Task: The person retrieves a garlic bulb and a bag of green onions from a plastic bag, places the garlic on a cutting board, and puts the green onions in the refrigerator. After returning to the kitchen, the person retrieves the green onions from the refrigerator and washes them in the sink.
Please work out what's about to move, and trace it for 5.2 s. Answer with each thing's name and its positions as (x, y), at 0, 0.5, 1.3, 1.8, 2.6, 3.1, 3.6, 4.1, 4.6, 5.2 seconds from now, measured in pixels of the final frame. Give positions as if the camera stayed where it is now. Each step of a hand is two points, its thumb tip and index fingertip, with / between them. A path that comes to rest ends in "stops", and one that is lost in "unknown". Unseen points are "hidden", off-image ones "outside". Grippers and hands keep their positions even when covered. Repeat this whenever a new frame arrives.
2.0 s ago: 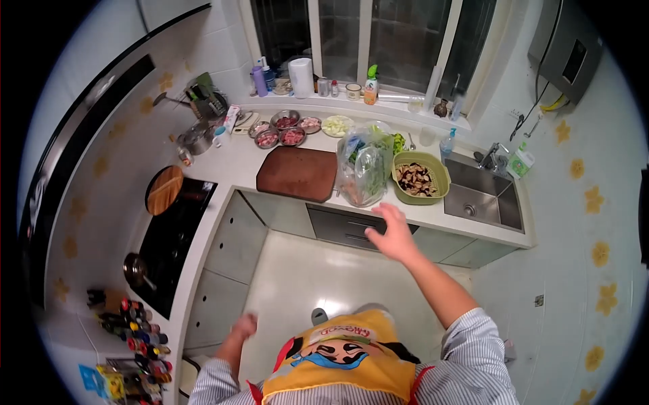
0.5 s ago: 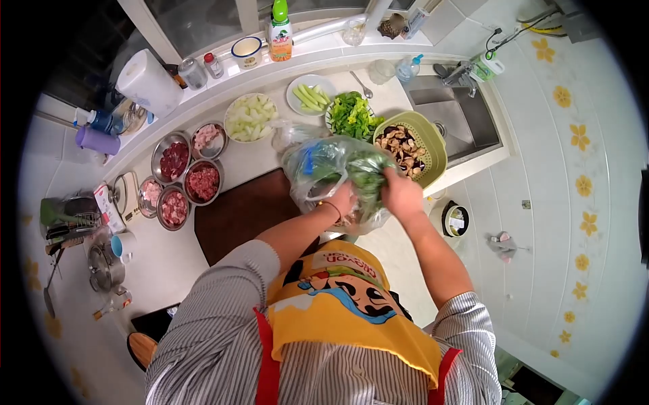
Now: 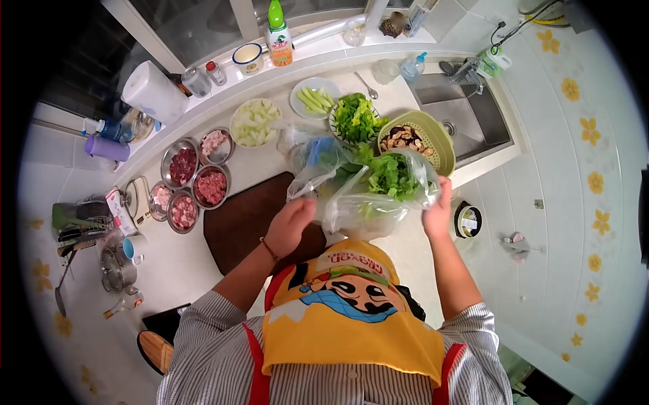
large clear plastic grocery bag: (340, 197) (357, 184) (367, 186) (373, 188) (363, 186) (356, 185) (354, 197) (354, 192) (353, 187) (364, 196)
clear bag of leafy greens: (393, 180) (476, 212) (419, 168) (210, 220) (241, 229) stops
smiley-face bag of green onions: hidden hidden hidden hidden hidden (386, 189) (406, 200) (412, 180) (400, 185) (410, 182)
left hand: (309, 212)/(309, 214) (327, 215)/(322, 211) (411, 215)/(401, 180) (245, 253)/(235, 243) (354, 231)/(366, 215) (334, 220)/(331, 203) (327, 214)/(318, 185) (342, 189)/(336, 189) (330, 184)/(324, 176) (372, 220)/(370, 200)
right hand: (423, 191)/(430, 181) (475, 214)/(480, 199) (485, 200)/(472, 176) (399, 227)/(392, 216) (365, 224)/(361, 219) (419, 175)/(408, 165) (455, 187)/(437, 179) (458, 171)/(440, 169) (442, 170)/(420, 170) (463, 172)/(442, 170)

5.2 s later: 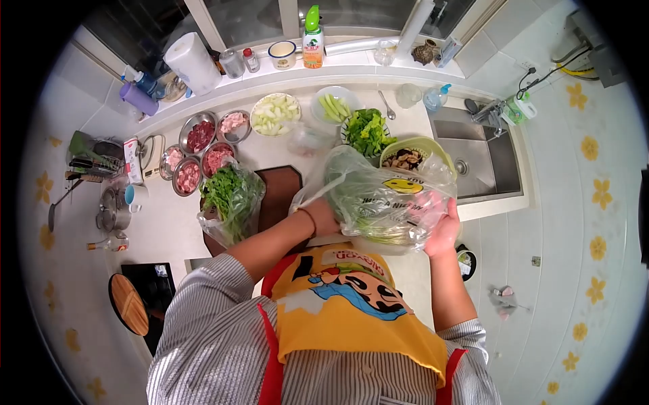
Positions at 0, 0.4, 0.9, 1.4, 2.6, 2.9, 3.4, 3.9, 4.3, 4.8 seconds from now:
large clear plastic grocery bag: (345, 197) (356, 204) (345, 204) (346, 206) (347, 203) (345, 201) (351, 191) (354, 188) (352, 189) (349, 192)
smiley-face bag of green onions: (396, 197) (398, 186) (369, 178) (377, 176) (406, 179) (407, 180) (451, 222) (480, 250) (484, 254) (481, 256)
left hand: (350, 225)/(353, 206) (286, 230)/(281, 215) (301, 221)/(299, 200) (347, 262)/(353, 256) (348, 258)/(354, 253) (344, 261)/(348, 259) (344, 260)/(350, 257) (348, 263)/(350, 255) (350, 263)/(350, 255) (288, 218)/(286, 208)
right hand: (452, 199)/(429, 191) (452, 190)/(427, 179) (420, 192)/(409, 158) (396, 192)/(425, 163) (451, 188)/(440, 153) (461, 199)/(443, 159) (525, 276)/(512, 214) (540, 298)/(538, 261) (537, 300)/(540, 255) (531, 303)/(538, 254)

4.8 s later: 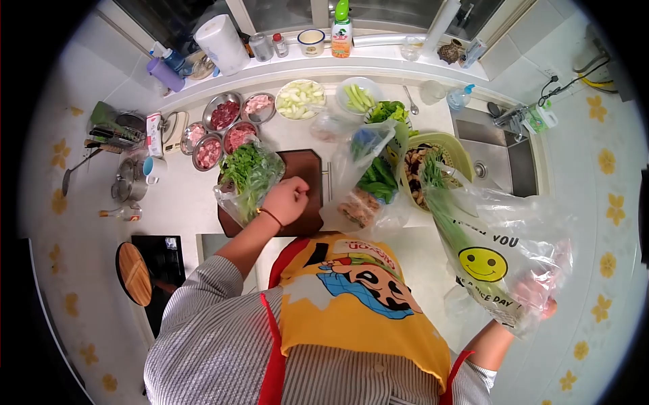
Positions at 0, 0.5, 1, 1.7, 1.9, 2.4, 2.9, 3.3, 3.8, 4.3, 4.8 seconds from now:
smiley-face bag of green onions: (495, 251) (492, 239) (491, 234) (490, 235) (490, 243) (478, 230) (477, 228) (479, 230) (478, 291) (437, 381) outside
white garlic bulb: (298, 194) (299, 194) (308, 176) (301, 182) (299, 185) (295, 186) (295, 186) (295, 186) (360, 242) (423, 297) (452, 393)
left hand: (305, 197)/(305, 187) (301, 203)/(297, 184) (294, 174)/(314, 163) (306, 189)/(302, 173) (297, 192)/(299, 177) (287, 213)/(284, 193) (302, 255)/(299, 241) (297, 237)/(293, 218) (309, 193)/(318, 186) (422, 296)/(427, 292) (457, 385)/(452, 391)
right hand: (542, 304)/(551, 254) (537, 299)/(552, 238) (537, 292)/(551, 232) (537, 294)/(550, 234) (531, 302)/(547, 251) (527, 285)/(538, 224) (528, 268)/(531, 202) (530, 270)/(533, 205) (491, 336)/(509, 287) outside/(450, 390) outside

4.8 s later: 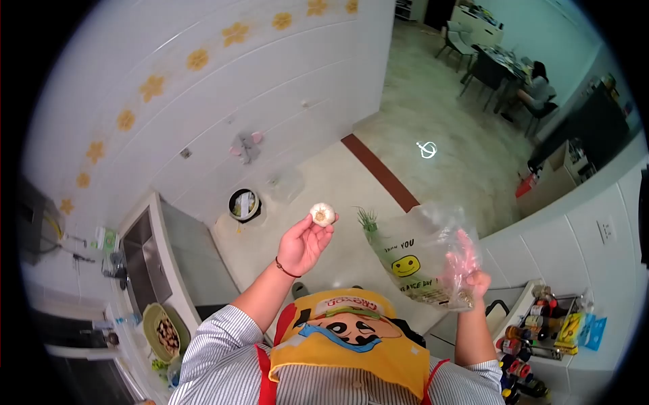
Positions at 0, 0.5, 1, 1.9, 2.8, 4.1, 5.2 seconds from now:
smiley-face bag of green onions: (421, 258) (426, 267) (414, 270) (407, 271) (402, 273) (404, 275) (392, 269)
white garlic bulb: (322, 214) (394, 155) (412, 150) (412, 133) (412, 150) (414, 173) (400, 174)
left hand: (307, 215)/(326, 209) (381, 153)/(396, 151) (399, 142)/(412, 141) (410, 135)/(415, 128) (414, 164)/(406, 131) (408, 161)/(416, 172) (390, 165)/(402, 172)
right hand: (473, 280)/(459, 232) (461, 310)/(465, 261) (449, 322)/(462, 271) (445, 319)/(449, 267) (444, 321)/(447, 269) (438, 323)/(440, 272) (436, 310)/(439, 261)

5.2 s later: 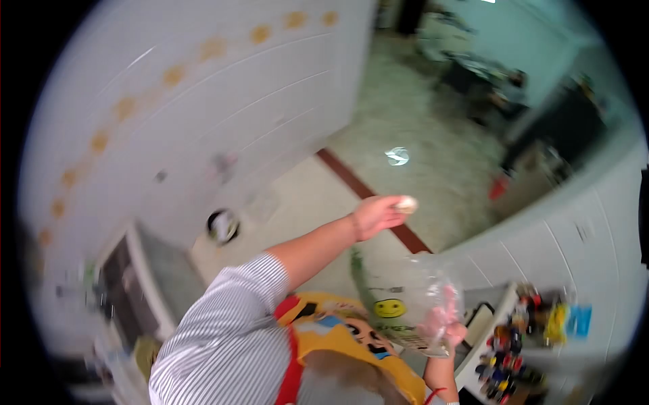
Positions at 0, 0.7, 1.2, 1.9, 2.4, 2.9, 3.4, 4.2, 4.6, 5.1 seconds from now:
smiley-face bag of green onions: (406, 299) (394, 310) outside outside hidden hidden outside outside hidden hidden
white garlic bulb: (407, 205) (295, 294) outside outside stops
left hand: (398, 197)/(408, 202) (286, 311)/(297, 299) outside outside outside outside outside outside outside unknown
right hand: (452, 331)/(448, 286) (451, 288)/(409, 264) (433, 401)/(374, 369) outside unknown

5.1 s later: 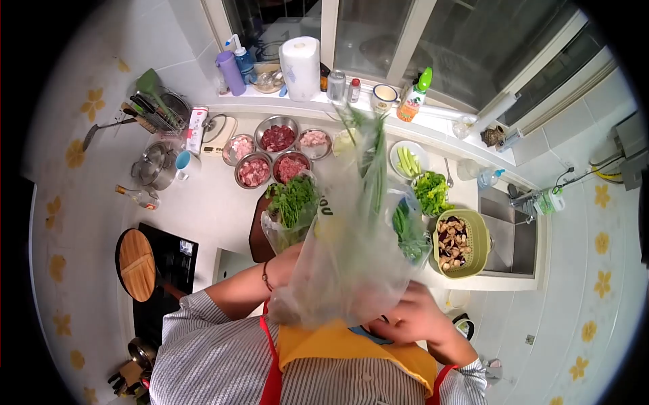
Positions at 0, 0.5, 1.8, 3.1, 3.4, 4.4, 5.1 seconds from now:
smiley-face bag of green onions: (343, 238) (375, 232) (346, 272) (364, 280) (355, 282) (373, 295) (366, 294)
left hand: (336, 266)/(350, 224) (336, 251)/(341, 226) (341, 290)/(357, 278) (376, 262)/(371, 252) (368, 243)/(364, 233) (345, 310)/(354, 294) (341, 320)/(350, 295)
right hand: (376, 316)/(369, 303) (377, 290)/(381, 256) (378, 262)/(388, 234) (370, 308)/(366, 291) (358, 301)/(355, 289) (360, 329)/(361, 314) (366, 329)/(357, 309)

